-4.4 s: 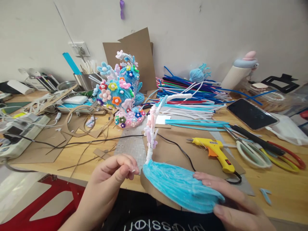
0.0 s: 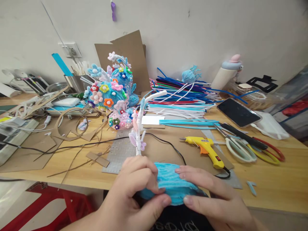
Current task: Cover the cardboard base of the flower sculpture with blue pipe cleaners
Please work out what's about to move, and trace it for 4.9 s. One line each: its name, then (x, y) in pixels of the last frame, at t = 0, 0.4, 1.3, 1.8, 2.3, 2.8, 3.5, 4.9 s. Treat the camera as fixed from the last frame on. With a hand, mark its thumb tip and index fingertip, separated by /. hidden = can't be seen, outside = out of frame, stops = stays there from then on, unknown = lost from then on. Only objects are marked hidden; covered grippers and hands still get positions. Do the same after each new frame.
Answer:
flower sculpture with blue oval cardboard base: (168, 182) (169, 178) (173, 185) (159, 175) (164, 172) (165, 185) (171, 197) (169, 195)
long light blue pipe cleaner: hidden hidden (202, 173) (208, 151) (171, 154) (182, 163) (171, 160) (163, 153)
left hand: (168, 193)/(156, 199) (174, 211)/(168, 188) (140, 174)/(143, 169) (126, 181)/(135, 181) unknown
right hand: (198, 201)/(185, 205) (197, 194)/(183, 199) (212, 195)/(212, 199) (203, 150)/(197, 141) (179, 193)/(170, 174) (190, 188)/(179, 180) (191, 210)/(180, 194) (185, 208)/(173, 193)

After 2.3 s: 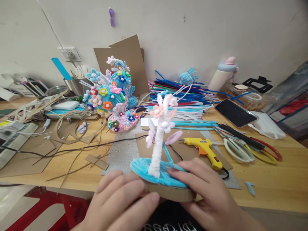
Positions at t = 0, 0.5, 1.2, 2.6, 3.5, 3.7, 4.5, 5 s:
flower sculpture with blue oval cardboard base: (163, 175) (163, 187) (169, 199) (167, 197) (168, 196) (168, 197) (171, 195) (170, 201)
long light blue pipe cleaner: (168, 156) (180, 165) (169, 162) (161, 155) (159, 153) (159, 152) (183, 163) (170, 164)
right hand: (177, 195)/(168, 176) (189, 190)/(177, 182) (189, 212)/(178, 196) (183, 210)/(171, 195) (180, 209)/(170, 197) (180, 210)/(174, 199) (188, 203)/(183, 192) (188, 214)/(177, 199)

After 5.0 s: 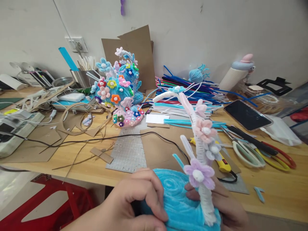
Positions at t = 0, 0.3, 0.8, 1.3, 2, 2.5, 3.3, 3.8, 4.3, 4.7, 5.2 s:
flower sculpture with blue oval cardboard base: (180, 200) (179, 199) (181, 197) (181, 196) (184, 193) (182, 192) (179, 197) (179, 197) (179, 196) (179, 195) (174, 185)
long light blue pipe cleaner: (180, 162) (180, 161) (185, 158) (188, 160) (197, 160) (196, 159) (188, 162) (187, 161) (190, 162) (190, 160) (178, 150)
left hand: outside/(164, 225) outside/(168, 217) outside/(169, 206) (174, 227)/(173, 198) (152, 221)/(156, 183) (160, 200)/(157, 198) (154, 198)/(148, 209) (148, 201)/(146, 210) (144, 201)/(142, 207) (141, 221)/(144, 195) (161, 192)/(162, 176)
right hand: (199, 215)/(187, 199) (200, 215)/(189, 199) (200, 210)/(189, 195) (201, 212)/(191, 194) (199, 201)/(195, 188) (199, 204)/(193, 188) (197, 210)/(189, 194) (199, 212)/(190, 195) (200, 211)/(191, 193) (202, 211)/(192, 192) (185, 198)/(181, 184)

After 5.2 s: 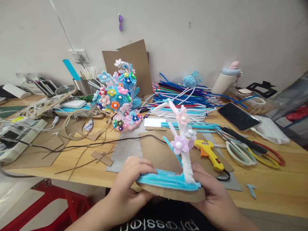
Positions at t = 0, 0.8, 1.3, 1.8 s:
flower sculpture with blue oval cardboard base: (168, 182) (166, 179) (165, 173) (171, 175)
long light blue pipe cleaner: (172, 150) (237, 155) stops
left hand: (157, 188)/(157, 173) (153, 189)/(156, 173) (145, 178)/(161, 170) (165, 183)/(170, 171)

